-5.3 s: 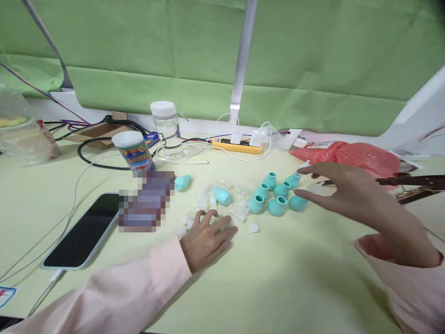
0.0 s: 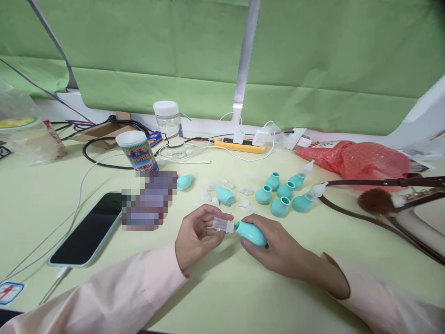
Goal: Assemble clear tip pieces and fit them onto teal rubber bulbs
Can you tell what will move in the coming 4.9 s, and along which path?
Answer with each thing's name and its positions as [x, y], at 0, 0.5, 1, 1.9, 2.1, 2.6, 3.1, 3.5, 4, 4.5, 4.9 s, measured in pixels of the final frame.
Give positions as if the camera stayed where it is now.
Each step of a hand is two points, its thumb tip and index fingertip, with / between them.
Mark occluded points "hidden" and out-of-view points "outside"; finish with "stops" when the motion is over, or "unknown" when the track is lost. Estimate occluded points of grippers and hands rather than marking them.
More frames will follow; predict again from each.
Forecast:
teal rubber bulb: [252, 234] [254, 239] [253, 245] [255, 250] [257, 243] [267, 237] [258, 247] [256, 246] [256, 250] [256, 261] [258, 262]
clear plastic connector tube: [223, 225] [229, 229] [231, 238] [234, 251] [233, 242] [258, 221] [238, 236] [239, 234] [238, 238] stops
white pointed nozzle: hidden hidden hidden hidden hidden [216, 239] [225, 220] [229, 223] stops
left hand: [228, 232]/[223, 219] [231, 227]/[232, 223] [237, 240]/[227, 237] [239, 260]/[240, 269] [233, 249]/[239, 237] [222, 242]/[215, 240] [228, 223]/[231, 219] [229, 226]/[234, 224] [229, 228]/[236, 225] [227, 225]/[236, 227] [226, 225]/[233, 216]
right hand: [246, 242]/[241, 232] [247, 245]/[242, 232] [252, 243]/[243, 237] [248, 277]/[248, 258] [242, 260]/[241, 243] [257, 233]/[254, 236] [246, 250]/[243, 253] [242, 248]/[241, 252] [240, 249]/[243, 257] [239, 244]/[239, 254] [239, 241]/[240, 258]

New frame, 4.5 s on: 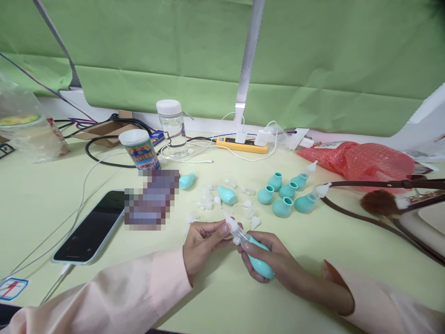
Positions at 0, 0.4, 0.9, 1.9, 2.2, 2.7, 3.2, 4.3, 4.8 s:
teal rubber bulb: [260, 262] [262, 262] [265, 263] [264, 262] [263, 264] [261, 254] [287, 223] stops
clear plastic connector tube: [241, 237] [239, 237] [240, 239] [241, 240] [242, 242] [252, 241] [293, 215] [297, 217] [297, 217]
white pointed nozzle: [232, 225] [230, 224] [231, 228] [231, 230] [232, 233] [249, 234] [297, 211] [307, 213] [307, 213]
clear plastic connector tube: hidden hidden hidden [250, 213] [250, 213] [250, 213] [250, 213] [240, 228] [240, 227]
left hand: [230, 225]/[239, 226] [230, 225]/[236, 215] [233, 226]/[235, 225] [237, 234]/[240, 246] [238, 236]/[242, 245] [223, 230]/[235, 213] [211, 211]/[212, 200] [223, 225]/[228, 224] [224, 221]/[226, 224]
right hand: [242, 243]/[242, 254] [242, 241]/[243, 258] [243, 244]/[248, 259] [244, 245]/[253, 262] [243, 248]/[252, 262] [249, 248]/[250, 243] [296, 217]/[292, 218] [247, 232]/[239, 224] [244, 222]/[239, 223]

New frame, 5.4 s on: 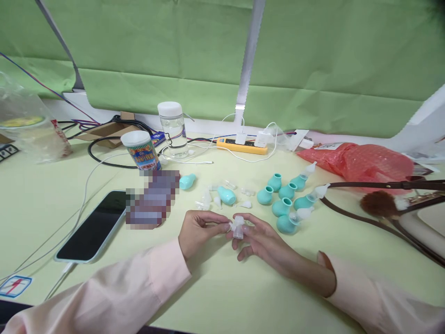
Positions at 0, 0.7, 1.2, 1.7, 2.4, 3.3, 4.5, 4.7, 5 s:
teal rubber bulb: [227, 196] [227, 196] [227, 196] [227, 196] [227, 196] [227, 196] [223, 214] [223, 216] [222, 219]
clear plastic connector tube: [238, 227] [238, 229] [239, 227] [239, 231] [236, 238] [235, 240] [250, 229] [251, 223] [247, 226]
left hand: [231, 227]/[229, 222] [238, 233]/[239, 228] [232, 231]/[242, 228] [233, 242]/[244, 228] [235, 230]/[238, 226] [236, 237]/[239, 229] [215, 218]/[226, 203] [228, 220]/[230, 207] [236, 229]/[233, 215]
right hand: [243, 226]/[235, 219] [244, 225]/[237, 219] [244, 225]/[244, 223] [243, 230]/[246, 227] [241, 243]/[243, 235] [240, 247]/[246, 243] [245, 234]/[248, 228] [247, 231]/[246, 221] [249, 235]/[241, 226]

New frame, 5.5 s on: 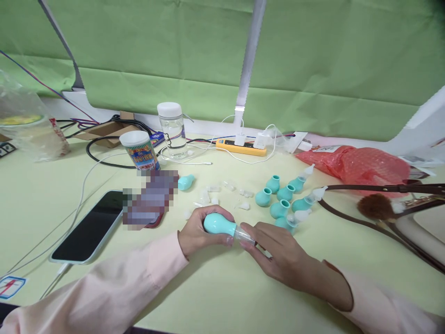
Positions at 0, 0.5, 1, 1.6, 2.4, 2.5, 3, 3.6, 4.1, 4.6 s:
teal rubber bulb: [219, 225] [221, 229] [221, 242] [269, 237] [265, 251] [265, 249] [263, 246] [261, 245] [261, 247] [264, 247]
clear plastic connector tube: [245, 236] [247, 234] [250, 244] [289, 211] [248, 227] [246, 230] [244, 230] [244, 232] [245, 234] [249, 234]
left hand: [236, 243]/[232, 223] [241, 249]/[234, 229] [242, 257]/[238, 236] [219, 211]/[227, 207] [211, 207]/[218, 204] [215, 207]/[222, 201] [232, 219]/[234, 216] [235, 225]/[235, 222] [234, 227]/[234, 233] [234, 227]/[242, 228]
right hand: [248, 244]/[237, 230] [243, 241]/[234, 236] [247, 253]/[239, 238] [283, 215]/[267, 215] [250, 231]/[247, 244] [246, 236]/[249, 250] [243, 235]/[248, 250] [246, 239]/[239, 238] [246, 240]/[239, 239] [250, 242]/[237, 213]

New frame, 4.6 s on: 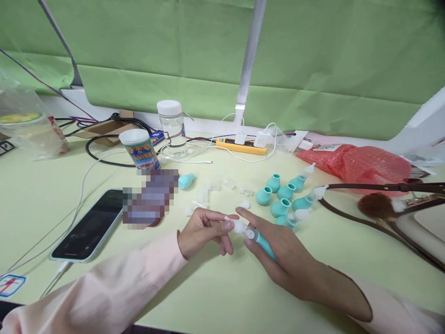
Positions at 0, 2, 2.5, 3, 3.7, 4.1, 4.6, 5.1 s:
teal rubber bulb: [265, 246] hidden [312, 227] stops
clear plastic connector tube: [250, 233] hidden hidden [326, 222] stops
white pointed nozzle: [237, 225] hidden hidden hidden [338, 217] stops
clear plastic connector tube: hidden hidden hidden [218, 209] [225, 222] [232, 229] [236, 235] [236, 238]
left hand: [235, 226]/[242, 227] [211, 208]/[215, 203] [212, 208]/[217, 202] [217, 211]/[221, 206] [228, 226]/[228, 221] [234, 237]/[234, 227] [238, 241]/[238, 232] [239, 239]/[237, 234]

